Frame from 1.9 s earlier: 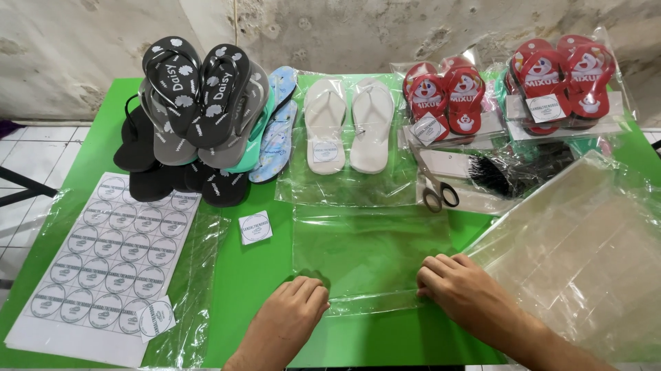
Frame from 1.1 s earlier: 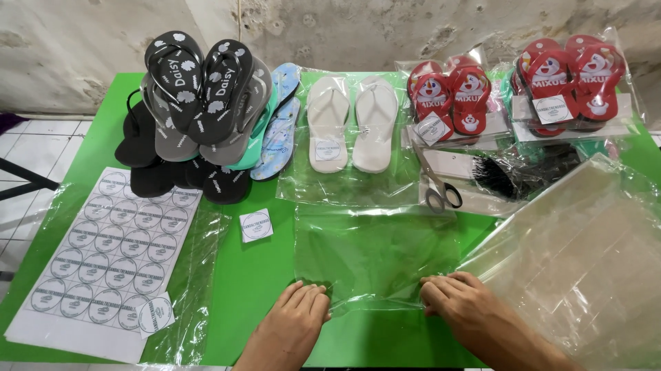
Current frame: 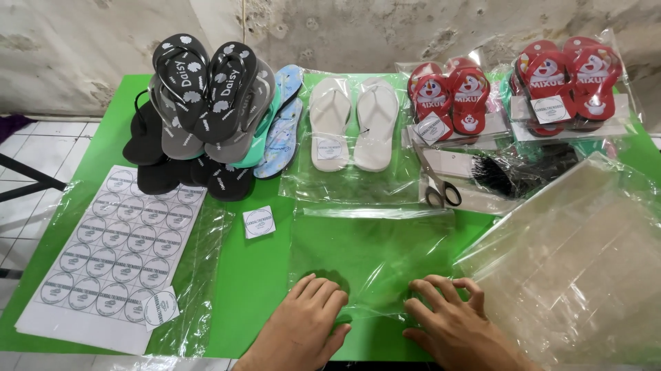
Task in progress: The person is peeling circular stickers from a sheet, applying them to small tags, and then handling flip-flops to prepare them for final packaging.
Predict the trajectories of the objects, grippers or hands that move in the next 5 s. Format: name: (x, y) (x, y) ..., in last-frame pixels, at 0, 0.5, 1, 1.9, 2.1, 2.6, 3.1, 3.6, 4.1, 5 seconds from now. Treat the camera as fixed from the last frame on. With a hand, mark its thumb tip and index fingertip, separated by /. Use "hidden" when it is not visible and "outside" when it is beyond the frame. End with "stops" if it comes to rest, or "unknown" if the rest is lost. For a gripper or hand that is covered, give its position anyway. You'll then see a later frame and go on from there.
clear plastic bag: (371, 261) (371, 264) (375, 264) (366, 270) (366, 272) (370, 272) (372, 263) (374, 258) (364, 264) (384, 236)
left hand: (344, 329)/(342, 306) (345, 314)/(345, 308) (348, 328)/(343, 314) (339, 347)/(332, 313) (347, 353)/(329, 319) (312, 284)/(297, 261) (319, 293)/(311, 269) (315, 283)/(300, 249) (310, 262)/(291, 230) (310, 247)/(305, 220)
right hand: (404, 336)/(408, 310) (395, 324)/(401, 318) (406, 329)/(406, 323) (436, 339)/(438, 330) (429, 370)/(438, 337) (447, 261)/(449, 234) (443, 243)/(437, 225) (455, 222)/(443, 186) (441, 220)/(422, 199) (449, 178)/(437, 143)

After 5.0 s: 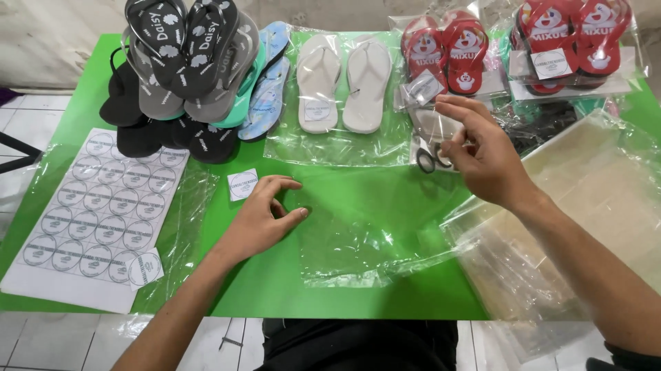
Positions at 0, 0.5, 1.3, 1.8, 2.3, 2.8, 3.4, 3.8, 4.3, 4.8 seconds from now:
clear plastic bag: (377, 201) (366, 111) (339, 102) stops
black Daisy flip-flop: (158, 36) (158, 36) (158, 36) (158, 36) (149, 23) (155, 25) (230, 45) (317, 230) (325, 255) (322, 262)
black Daisy flip-flop: (206, 45) (206, 45) (206, 45) (206, 45) (208, 46) (211, 48) (276, 96) (362, 278) (385, 277) (385, 263)
left hand: (303, 215)/(298, 189) (287, 223)/(285, 199) (261, 220)/(246, 191) (205, 120)/(193, 102) (196, 35)/(171, 30) (191, 30)/(176, 36) (250, 74)/(232, 91) (350, 266)/(328, 249) (381, 285)/(339, 272) (354, 285)/(347, 252)
right hand: (445, 143)/(434, 105) (442, 96)/(446, 63) (412, 117)/(421, 75) (420, 261)/(409, 213) (370, 326)/(368, 286) (365, 315)/(364, 282) (375, 315)/(373, 272) (403, 306)/(403, 254) (424, 264)/(428, 225) (418, 242)/(425, 215)

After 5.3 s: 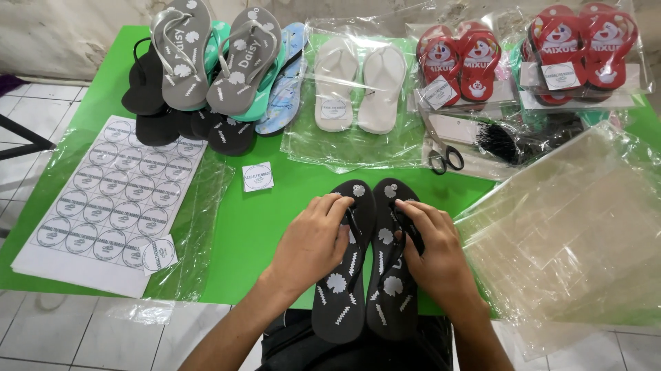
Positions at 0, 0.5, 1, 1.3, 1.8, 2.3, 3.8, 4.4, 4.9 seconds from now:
thin black plastic tie: hidden hidden hidden hidden hidden hidden (481, 134) (496, 118) (546, 181)
left hand: (342, 228)/(349, 199) (329, 217)/(332, 201) (351, 231)/(341, 199) (348, 230)/(340, 197) (349, 226)/(339, 196) (352, 226)/(339, 198) (356, 281)/(355, 254) stops
right hand: (401, 237)/(398, 200) (390, 228)/(395, 201) (379, 237)/(381, 199) (380, 231)/(377, 198) (381, 231)/(377, 199) (379, 232)/(377, 201) (488, 144)/(485, 133) (504, 120)/(505, 116) (548, 189)/(561, 184)

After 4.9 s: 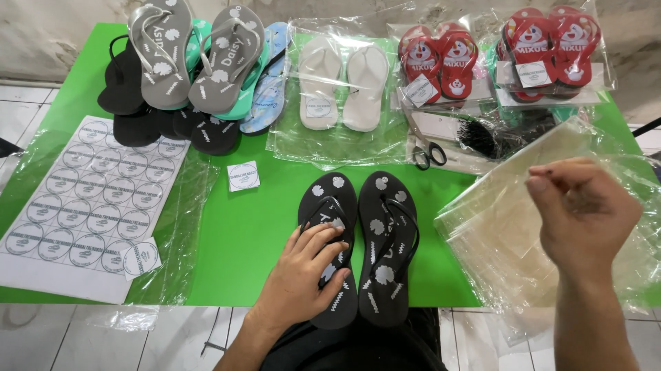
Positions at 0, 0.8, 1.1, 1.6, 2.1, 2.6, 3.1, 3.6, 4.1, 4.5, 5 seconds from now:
thin black plastic tie: (529, 173) (454, 281) (418, 275) (404, 268) (397, 261) (384, 257) (382, 256) (383, 255) (379, 258) (370, 266) (364, 272)
left hand: (347, 273)/(346, 248) (338, 266)/(345, 243) (337, 264)/(344, 239) (338, 264)/(346, 236) (339, 266)/(345, 234) (337, 265)/(342, 227) (337, 263)/(344, 230) (338, 263)/(343, 228) (342, 262)/(340, 258) (341, 256)/(339, 251) (355, 275)/(354, 270)
right hand: (531, 180)/(542, 175) (456, 288)/(462, 284) (421, 282)/(425, 277) (412, 276)/(413, 273) (407, 274)/(405, 273) (394, 270)/(393, 271) (390, 264)/(388, 265) (393, 261)/(390, 263) (390, 267)/(388, 263) (382, 276)/(379, 273) (376, 279)/(370, 277)

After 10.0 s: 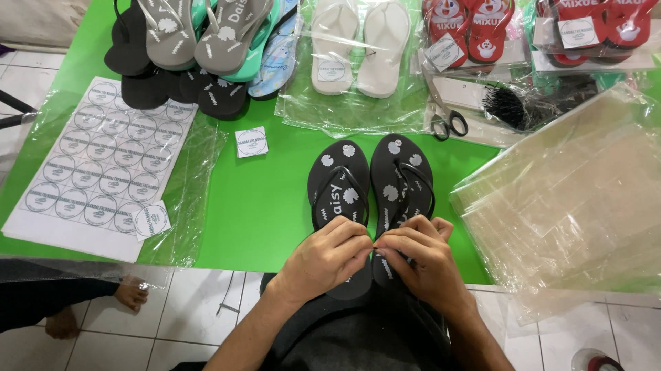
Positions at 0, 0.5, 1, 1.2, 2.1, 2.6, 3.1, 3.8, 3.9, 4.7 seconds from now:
black Daisy flip-flop: (341, 216) (341, 216) (341, 216) (341, 216) (341, 216) (341, 216) (341, 216) (342, 219) (342, 218) (367, 237)
black Daisy flip-flop: (402, 210) (402, 210) (402, 210) (402, 210) (404, 215) (404, 212) (404, 212) (403, 212) (403, 211) (425, 218)
left hand: (368, 249)/(370, 246) (365, 246)/(368, 245) (355, 242)/(355, 233) (334, 215)/(335, 203) (336, 120)/(327, 117) (326, 132)/(319, 129) stops
right hand: (378, 253)/(377, 250) (378, 256)/(378, 251) (387, 255)/(387, 239) (397, 245)/(401, 229) (396, 241)/(403, 213) (385, 241)/(388, 209) (371, 239)/(363, 205) (360, 220)/(380, 206) (359, 216)/(377, 213) (400, 233)/(407, 238)

